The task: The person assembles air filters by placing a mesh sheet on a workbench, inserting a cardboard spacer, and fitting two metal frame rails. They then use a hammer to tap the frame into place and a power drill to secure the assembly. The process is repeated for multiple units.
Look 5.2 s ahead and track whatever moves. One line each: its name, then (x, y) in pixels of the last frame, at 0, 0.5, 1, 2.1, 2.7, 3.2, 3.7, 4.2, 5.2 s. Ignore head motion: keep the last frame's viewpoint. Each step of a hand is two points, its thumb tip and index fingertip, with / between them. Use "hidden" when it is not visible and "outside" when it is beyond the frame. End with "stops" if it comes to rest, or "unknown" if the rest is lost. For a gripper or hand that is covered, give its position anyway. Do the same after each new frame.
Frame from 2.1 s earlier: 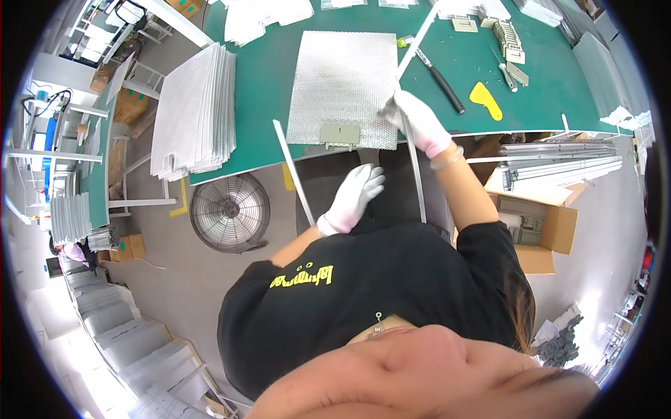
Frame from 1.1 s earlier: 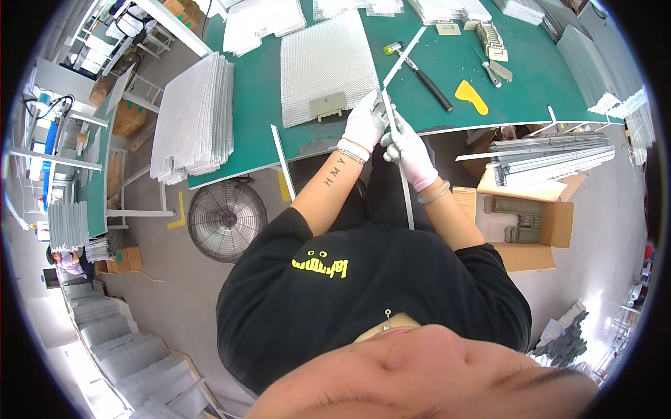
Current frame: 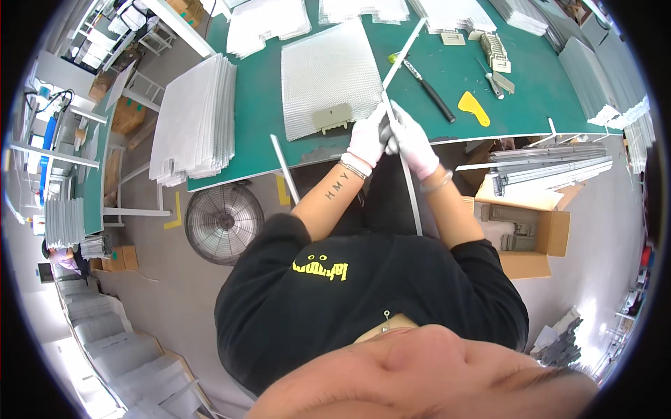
silver mesh filter sheet with latch: (331, 76) (325, 88) (336, 70) outside outside (316, 23) (316, 26) (321, 32) (334, 83)
bent metal frame rail: (398, 141) (405, 157) (423, 163) (396, 84) (397, 85) (393, 80) (390, 76) (393, 78) (418, 68)
left hand: (380, 106)/(392, 107) (274, 122)/(287, 111) (290, 130)/(268, 107) (248, 67)/(243, 56) (272, 82)/(271, 65) (250, 70)/(242, 71) (251, 71)/(241, 77) (250, 78)/(239, 93) (295, 126)/(287, 112)
right hand: (390, 120)/(386, 106) (379, 107)/(385, 110) (404, 104)/(401, 102) (397, 38)/(415, 53) (401, 44)/(402, 35) (403, 33)/(420, 47) (404, 30)/(419, 45) (403, 42)/(414, 48) (387, 98)/(386, 86)

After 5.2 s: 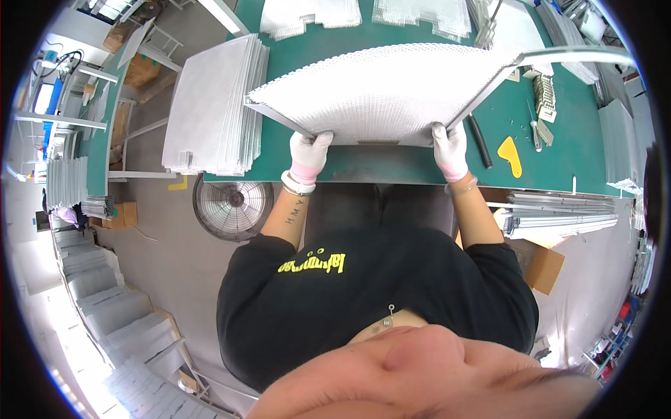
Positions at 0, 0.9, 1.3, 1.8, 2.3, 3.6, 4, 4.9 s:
silver mesh filter sheet with latch: (380, 96) (380, 212) (383, 223) (382, 225) (394, 147) (389, 214) (387, 213) (384, 108)
bent metal frame rail: (472, 105) (454, 183) (454, 184) (456, 191) (505, 136) (455, 177) (457, 175) (465, 133)
left hand: (329, 134)/(323, 117) (339, 171)/(349, 156) (320, 156)/(329, 156) (409, 167)/(419, 160) (271, 205)/(285, 165) (342, 144)/(348, 145) (350, 150)/(352, 149) (298, 89)/(290, 81)
right hand: (431, 125)/(432, 110) (475, 268)/(475, 243) (488, 285)/(473, 251) (491, 285)/(481, 244) (487, 144)/(477, 136) (485, 264)/(476, 236) (489, 252)/(480, 221) (494, 102)/(568, 84)

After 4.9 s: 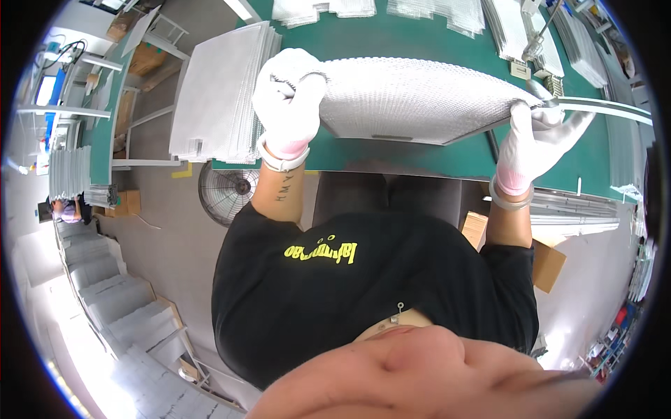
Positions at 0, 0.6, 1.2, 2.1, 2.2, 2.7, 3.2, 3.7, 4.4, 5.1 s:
silver mesh filter sheet with latch: (404, 101) (406, 103) (402, 107) (389, 107) (388, 104) (387, 104) (383, 109) (384, 114) (406, 66) (344, 71)
bent metal frame rail: (482, 130) (483, 132) (479, 144) (466, 141) (467, 140) (475, 138) (467, 141) (466, 141) (471, 49) (350, 46)
mallet with yellow-green tip: (493, 145) (493, 145) (493, 145) (493, 145) (493, 145) (493, 145) (493, 145) (493, 145) (481, 111) (471, 114)
left hand: (316, 76)/(309, 68) (319, 64)/(317, 60) (325, 74)/(325, 63) (323, 57)/(286, 42) (315, 56)/(290, 41) (312, 58)/(293, 38) (308, 60)/(293, 44) (332, 65)/(309, 42) (371, 15)/outside (447, 77)/(441, 75)
right hand: (510, 101)/(582, 90) (510, 91)/(503, 59) (466, 78)/(435, 52) (413, 65)/(370, 42) (416, 61)/(368, 38) (407, 64)/(368, 38) (379, 67)/(332, 50) (390, 77)/(350, 54) (479, 124)/(487, 106) (454, 141)/(468, 113)

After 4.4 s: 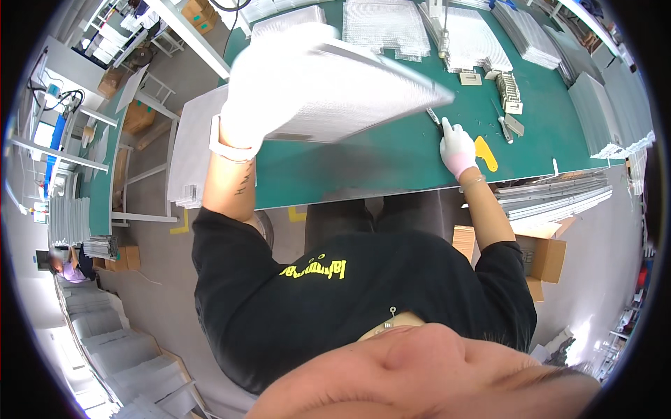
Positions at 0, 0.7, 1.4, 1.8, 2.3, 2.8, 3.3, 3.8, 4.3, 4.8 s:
silver mesh filter sheet with latch: (341, 96) (303, 113) (300, 117) (309, 120) (307, 120) (320, 97) stops
bent metal frame rail: (388, 68) (305, 92) (300, 98) (311, 99) (308, 99) (320, 76) (322, 72) stops
mallet with yellow-green tip: (440, 126) (423, 127) (468, 121) (462, 100) (482, 77) (451, 117) (477, 95) (456, 131) (438, 130) (438, 130)
left hand: (308, 64)/(321, 40) (389, 99)/(385, 99) (395, 106)/(392, 94) (412, 112)/(397, 100) (410, 109)/(394, 100) (414, 116)/(402, 109) (416, 112)/(400, 111) (420, 111)/(406, 109) (422, 97)/(408, 98) (421, 103)/(414, 96)
right hand: (442, 138)/(446, 119) (412, 155)/(421, 128) (451, 146)/(464, 120) (492, 137)/(484, 102) (501, 126)/(489, 92) (492, 149)/(483, 109) (506, 139)/(497, 97) (469, 145)/(466, 119) outside outside

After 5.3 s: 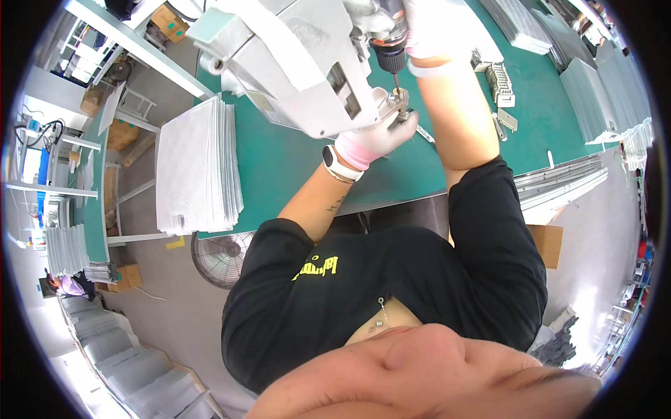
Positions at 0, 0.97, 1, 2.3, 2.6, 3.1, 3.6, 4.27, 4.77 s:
silver mesh filter sheet with latch: (275, 113) (307, 125) (309, 126) (404, 241) (399, 241) (393, 242) (401, 246) (411, 241) (420, 237)
bent metal frame rail: (262, 108) (295, 99) (297, 105) (410, 211) (410, 216) (409, 223) (419, 234) (438, 241) (426, 205)
orange power drill with gray feeder: (386, 37) outside outside (426, 116) (420, 120) (418, 122) (389, 128) (414, 90) (412, 37)
left hand: (408, 114)/(403, 108) (385, 122)/(379, 127) (380, 127)/(375, 133) (384, 212)/(376, 200) (371, 211)/(383, 189) (369, 216)/(379, 198) (375, 223)/(381, 214) (385, 216)/(385, 205) (391, 196)/(394, 180)
right hand: outside outside outside (486, 19)/(417, 29) (458, 59)/(401, 71) (486, 44)/(394, 6) (408, 152)/(316, 101) (424, 104)/(359, 101) unknown

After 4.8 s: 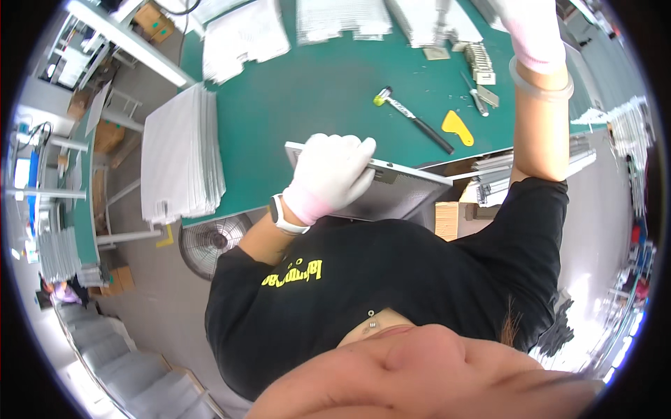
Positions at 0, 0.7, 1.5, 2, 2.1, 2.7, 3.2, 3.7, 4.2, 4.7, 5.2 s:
silver mesh filter sheet with latch: (390, 194) (547, 109) (511, 93) (509, 98) (512, 97) (521, 96) (521, 96) (510, 100) stops
bent metal frame rail: (398, 169) (565, 103) (530, 92) (529, 97) (530, 95) (535, 104) (535, 104) (534, 104) (529, 96) (534, 98) (534, 98)
orange power drill with gray feeder: (370, 3) outside stops
loose beige plastic latch: (488, 96) (488, 96) (488, 96) (488, 96) (488, 96) (481, 98) (464, 84) (472, 92) stops
left hand: (366, 167)/(368, 150) (310, 155)/(306, 132) (309, 186)/(302, 168) (311, 185)/(304, 168) (310, 185)/(303, 169) (309, 183)/(304, 168) (311, 184)/(305, 169) (312, 184)/(306, 170) (314, 184)/(308, 170) (200, 190)/(165, 192) (181, 195)/(160, 202)

